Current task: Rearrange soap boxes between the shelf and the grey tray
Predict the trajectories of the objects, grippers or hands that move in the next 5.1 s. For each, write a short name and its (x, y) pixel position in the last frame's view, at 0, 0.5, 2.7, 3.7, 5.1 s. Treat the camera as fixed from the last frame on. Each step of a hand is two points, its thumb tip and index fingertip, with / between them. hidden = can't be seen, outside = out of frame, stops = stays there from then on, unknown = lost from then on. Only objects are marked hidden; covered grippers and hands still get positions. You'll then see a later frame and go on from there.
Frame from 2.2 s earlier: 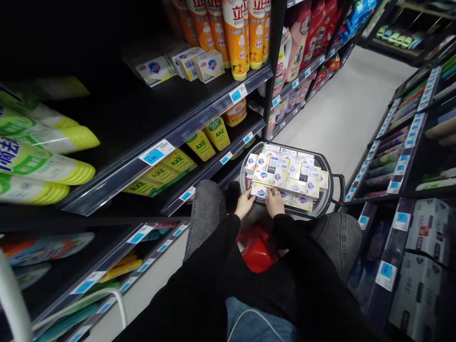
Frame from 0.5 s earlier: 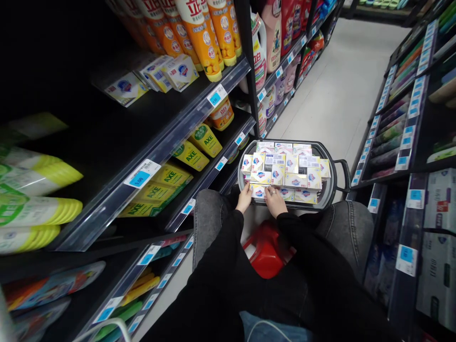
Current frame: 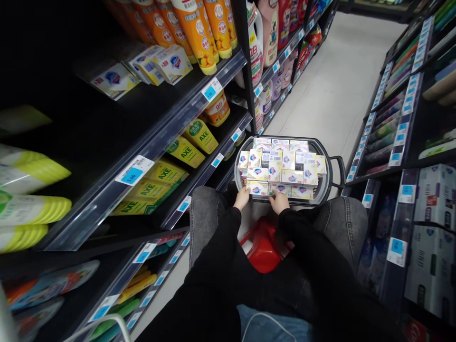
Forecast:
left hand: (251, 187)/(252, 186) (253, 188)/(254, 187) (251, 187)/(252, 187) (266, 195)/(241, 178) (188, 140)/(167, 125)
right hand: (270, 196)/(271, 192) (269, 196)/(266, 192) (302, 193)/(308, 194) (298, 188)/(304, 189) (276, 185)/(280, 174)

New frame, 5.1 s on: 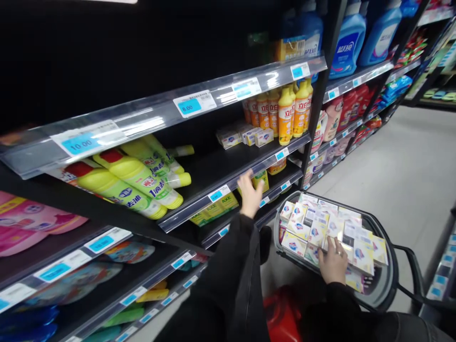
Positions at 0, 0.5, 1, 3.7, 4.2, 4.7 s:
white and yellow soap box: (230, 140) (229, 143) (227, 147) (320, 257) stops
white and yellow soap box: (264, 137) (264, 137) (264, 137) (264, 137) (263, 141) (262, 146)
right hand: (321, 249)/(327, 238) (347, 247)/(353, 241) (351, 246)/(351, 241) (327, 273)/(331, 273) (333, 264)/(332, 264) (335, 260)/(332, 258)

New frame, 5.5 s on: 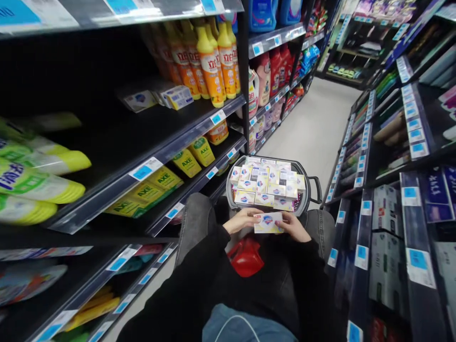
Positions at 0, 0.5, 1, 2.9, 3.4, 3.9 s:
white and yellow soap box: (268, 223) (278, 210) (285, 202) stops
white and yellow soap box: (180, 96) (180, 96) (180, 96) (171, 87) (172, 108) (211, 209)
left hand: (262, 221)/(264, 213) (239, 201)/(238, 199) (241, 200)/(241, 198) (179, 89)/(178, 90) (174, 116)/(169, 115) (222, 171)/(234, 165)

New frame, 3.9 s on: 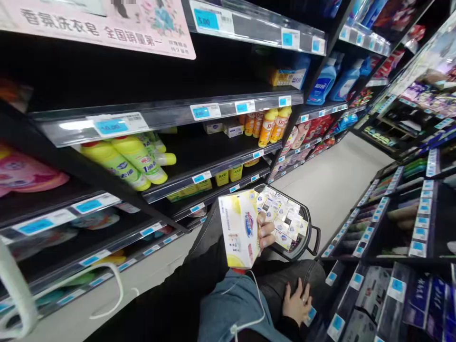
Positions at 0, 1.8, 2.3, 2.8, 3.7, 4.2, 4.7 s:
white and yellow soap box: (240, 228) (266, 192) stops
white and yellow soap box: (234, 128) (234, 128) (234, 128) (234, 128) (243, 145) (251, 159) (288, 192)
left hand: (257, 208)/(264, 205) (238, 206)/(229, 198) (238, 206)/(230, 199) (239, 206)/(230, 198) (234, 209)/(228, 200) (236, 208)/(229, 200) (240, 206)/(231, 198)
right hand: (290, 280)/(297, 275) (266, 193)/(265, 189) (268, 191)/(270, 191) (268, 189)/(271, 192) unknown

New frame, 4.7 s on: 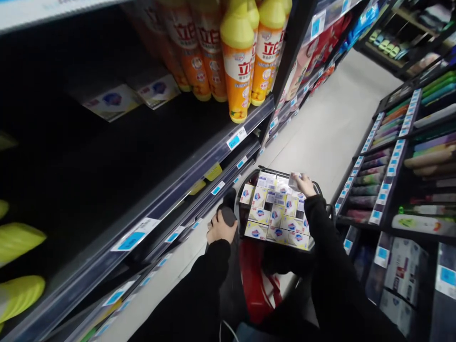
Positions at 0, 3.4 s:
white and yellow soap box: (296, 181) (305, 189)
right hand: (290, 174)/(291, 177) (300, 184)/(304, 185)

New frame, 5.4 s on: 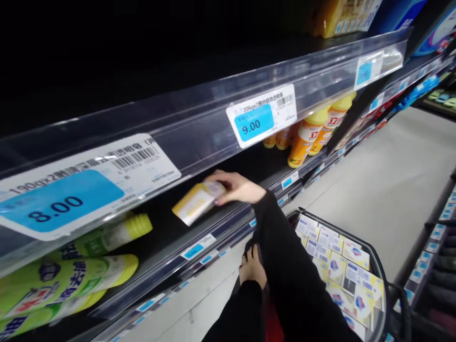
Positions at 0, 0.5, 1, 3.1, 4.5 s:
white and yellow soap box: (199, 201) (442, 322) (390, 290) hidden hidden
white and yellow soap box: hidden hidden hidden (216, 198) (312, 215)
left hand: (261, 264)/(254, 245) (273, 256)/(259, 242) (275, 256)/(259, 240) (265, 266)/(254, 246) (270, 259)/(257, 243)
right hand: (225, 218)/(210, 194) outside/(410, 288) (388, 288)/(399, 298) (224, 194)/(222, 179) (310, 214)/(310, 212)

